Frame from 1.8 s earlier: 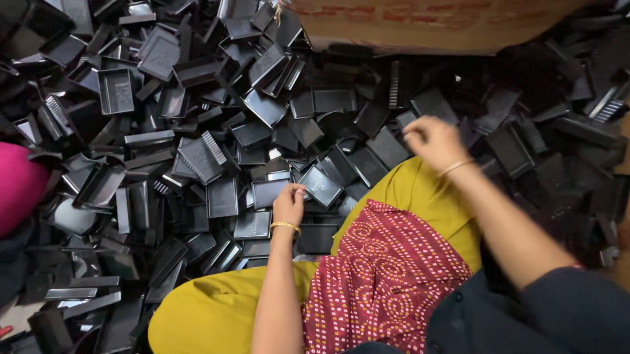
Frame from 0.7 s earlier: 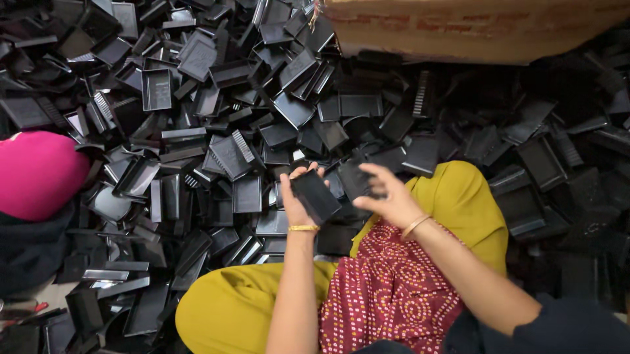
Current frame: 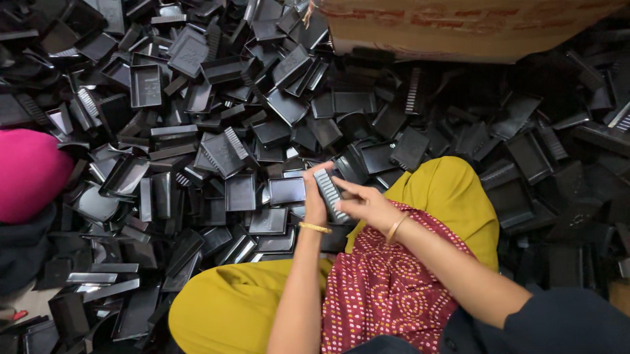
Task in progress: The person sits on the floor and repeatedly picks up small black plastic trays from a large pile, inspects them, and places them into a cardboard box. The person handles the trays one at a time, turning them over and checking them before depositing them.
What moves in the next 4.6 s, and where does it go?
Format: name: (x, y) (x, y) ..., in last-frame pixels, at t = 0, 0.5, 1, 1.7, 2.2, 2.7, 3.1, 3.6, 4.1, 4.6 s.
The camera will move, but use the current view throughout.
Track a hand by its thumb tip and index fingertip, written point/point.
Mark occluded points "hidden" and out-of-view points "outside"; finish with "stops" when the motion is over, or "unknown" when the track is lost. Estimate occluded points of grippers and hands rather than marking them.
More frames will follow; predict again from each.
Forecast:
black plastic tray: (326, 197) (335, 160) hidden hidden hidden hidden hidden hidden hidden hidden
black plastic tray: (336, 192) (342, 154) hidden hidden hidden hidden hidden hidden hidden hidden
black plastic tray: hidden hidden (340, 180) (307, 188) (326, 189) (324, 199) (332, 134) hidden hidden hidden
black plastic tray: hidden hidden hidden (346, 183) (341, 185) (328, 194) (339, 128) hidden hidden hidden
black plastic tray: (409, 148) (409, 148) (409, 148) (409, 148) (409, 148) (409, 148) (400, 148) (394, 148) (341, 179) (327, 183)
left hand: (305, 172)/(327, 167) (303, 171)/(310, 180) (342, 196)/(320, 171) (282, 178)/(283, 165) (298, 170)/(319, 155) (300, 169)/(306, 179) (292, 170)/(301, 169) (317, 201)/(307, 198) (320, 189)/(310, 169) (275, 169)/(298, 155)
right hand: (339, 208)/(335, 182) (356, 173)/(369, 167) (365, 194)/(345, 160) (338, 215)/(348, 180) (335, 213)/(342, 172) (341, 201)/(332, 203) (350, 146)/(365, 147) (381, 159)/(411, 131) (338, 200)/(344, 164) (328, 203)/(325, 172)

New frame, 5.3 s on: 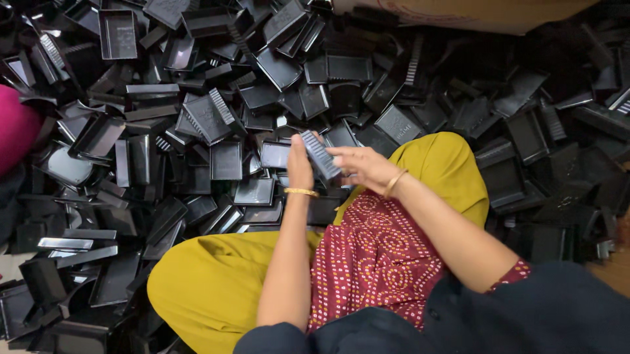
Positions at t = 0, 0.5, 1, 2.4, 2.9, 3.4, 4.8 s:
black plastic tray: (318, 158) (325, 122) hidden hidden hidden hidden hidden
black plastic tray: (326, 155) (333, 117) hidden hidden hidden hidden hidden
black plastic tray: hidden hidden (268, 152) (313, 161) (309, 165) (417, 16) hidden
black plastic tray: hidden hidden (343, 148) (329, 151) (315, 161) (425, 11) hidden
left hand: (294, 136)/(311, 136) (289, 130)/(287, 131) (288, 159)/(281, 159) (290, 137)/(313, 129) (277, 141)/(296, 148) (271, 105)/(263, 104) (294, 139)/(318, 127)
right hand: (337, 161)/(326, 156) (348, 129)/(357, 122) (347, 144)/(351, 135) (329, 166)/(337, 136) (326, 174)/(325, 162) (437, 60)/(432, 51) (337, 173)/(349, 130)

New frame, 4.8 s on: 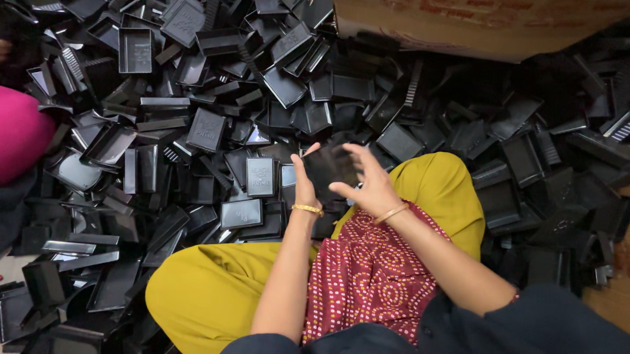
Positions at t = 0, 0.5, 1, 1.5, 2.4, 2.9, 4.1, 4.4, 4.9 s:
black plastic tray: (318, 175) (324, 191) (352, 87) hidden hidden hidden hidden hidden hidden
black plastic tray: (341, 165) (331, 188) (359, 81) hidden hidden hidden hidden hidden hidden
black plastic tray: (260, 176) (260, 176) (260, 176) (260, 176) (271, 160) (320, 176) (321, 183) (308, 178) hidden
black plastic tray: hidden hidden hidden hidden (338, 169) (350, 164) (334, 180) (319, 180) hidden
left hand: (294, 154)/(318, 143) (297, 150)/(316, 161) (291, 152)/(299, 153) (316, 198)/(314, 194) (291, 174)/(263, 149) (303, 155)/(321, 151) (297, 145)/(316, 151) (270, 154)/(293, 165) (323, 188)/(322, 176)
right hand: (333, 189)/(347, 148) (331, 195)/(329, 187) (384, 111)/(389, 106) (328, 182)/(340, 149) (354, 174)/(356, 160) (344, 174)/(357, 178) (345, 184)/(327, 175) (328, 195)/(331, 172) (420, 86)/(416, 74)

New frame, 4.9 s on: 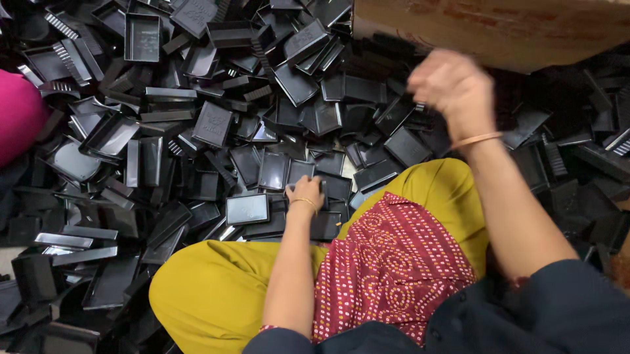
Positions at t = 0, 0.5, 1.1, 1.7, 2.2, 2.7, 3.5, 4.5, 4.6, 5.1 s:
black plastic tray: (301, 173) (317, 165) (327, 172) (318, 179) outside hidden hidden hidden hidden hidden
black plastic tray: (377, 174) (376, 160) (335, 166) (323, 176) outside hidden hidden hidden hidden hidden
black plastic tray: hidden hidden hidden hidden hidden hidden (344, 171) (339, 180) (335, 182) (331, 167)
left hand: (320, 188)/(319, 175) (304, 156)/(299, 139) (302, 148)/(324, 140) (287, 149)/(300, 158) (242, 119)/(237, 116) (212, 160)/(189, 136) (318, 165)/(321, 149) (306, 154)/(330, 151) (305, 151)/(329, 155) (289, 149)/(300, 160)
right hand: (428, 91)/(424, 79) (378, 176)/(392, 149) (327, 182)/(342, 153) (329, 191)/(326, 187) (473, 70)/(439, 73) (342, 213)/(333, 178) (341, 162)/(348, 150) (332, 194)/(334, 165) (334, 191)/(329, 179) (342, 173)/(352, 162)

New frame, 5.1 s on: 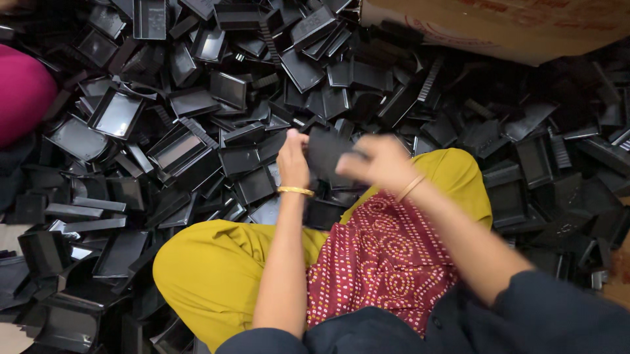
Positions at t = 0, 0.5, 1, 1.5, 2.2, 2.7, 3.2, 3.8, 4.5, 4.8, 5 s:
black plastic tray: hidden hidden (306, 160) (300, 165) (320, 174) (372, 55) hidden hidden hidden hidden hidden
black plastic tray: hidden (349, 140) (337, 144) (334, 146) (326, 174) (380, 51) hidden hidden hidden hidden hidden
black plastic tray: hidden hidden hidden hidden hidden (318, 157) (310, 162) (316, 162) (328, 166) (333, 164) (336, 173)
left hand: (293, 136)/(304, 147) (286, 171)/(277, 162) (311, 159)/(292, 141) (272, 142)/(288, 141) (296, 135)/(314, 148) (307, 147)/(310, 154) (308, 151)/(297, 143) (305, 143)/(324, 135) (311, 141)/(328, 133) (315, 143)/(331, 134) (310, 138)/(328, 146)
right hand: (346, 160)/(357, 150) (343, 142)/(354, 120) (331, 141)/(337, 129) (325, 150)/(345, 130) (326, 173)/(323, 174) (387, 98)/(388, 96) (361, 184)/(357, 176) (329, 172)/(350, 142) (329, 175)/(333, 164) (333, 172)/(333, 167) (342, 172)/(331, 178)

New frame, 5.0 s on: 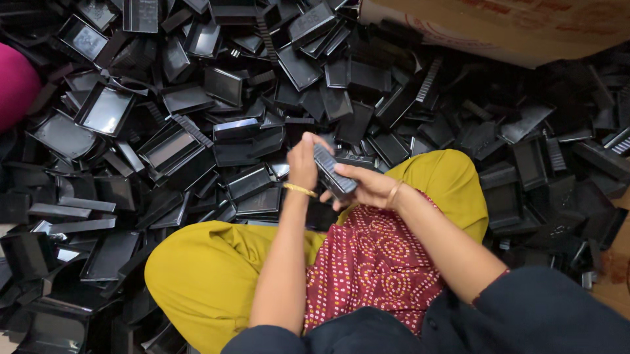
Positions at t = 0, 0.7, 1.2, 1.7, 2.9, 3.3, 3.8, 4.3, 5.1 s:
black plastic tray: hidden (299, 136) (296, 150) (306, 161) (307, 161) hidden hidden hidden hidden
black plastic tray: hidden hidden hidden (325, 119) (312, 165) hidden hidden hidden hidden
black plastic tray: hidden hidden hidden hidden hidden (321, 150) (322, 144) (313, 155) (324, 163)
black plastic tray: hidden hidden hidden hidden hidden hidden (363, 158) (326, 158) (330, 162)
left hand: (306, 136)/(323, 144) (295, 135)/(291, 117) (281, 144)/(276, 134) (288, 131)/(296, 120) (266, 130)/(291, 143) (319, 165)/(313, 168) (314, 152)/(301, 129) (294, 132)/(305, 120) (311, 136)/(297, 149)
right hand: (337, 171)/(326, 177) (481, 51)/(454, 45) (326, 197)/(316, 167) (324, 147)/(337, 140) (321, 176)/(330, 161) (400, 100)/(393, 80) (358, 168)/(367, 160) (322, 179)/(335, 150) (336, 170)/(336, 160)

